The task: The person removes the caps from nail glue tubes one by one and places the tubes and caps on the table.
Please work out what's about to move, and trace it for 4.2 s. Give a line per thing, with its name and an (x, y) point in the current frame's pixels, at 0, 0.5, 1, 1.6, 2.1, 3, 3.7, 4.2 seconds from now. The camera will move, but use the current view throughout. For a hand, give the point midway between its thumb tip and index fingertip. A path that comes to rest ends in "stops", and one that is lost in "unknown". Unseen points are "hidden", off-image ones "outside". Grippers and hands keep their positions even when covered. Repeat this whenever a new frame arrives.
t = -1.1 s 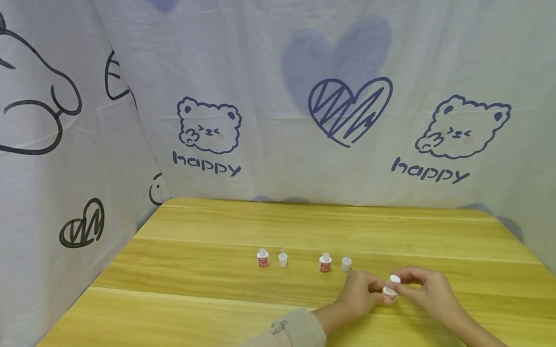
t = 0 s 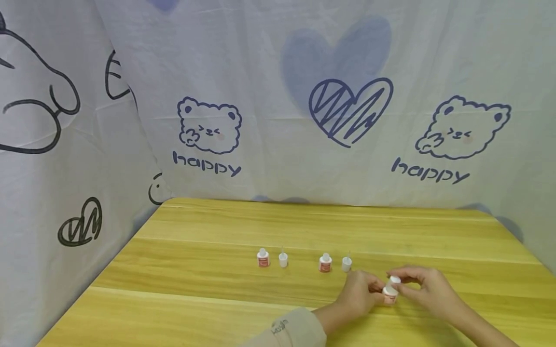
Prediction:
white nail glue cap with brush: (394, 282) (395, 282) (394, 282) (397, 279) (398, 279) (400, 279) (400, 279) (405, 277)

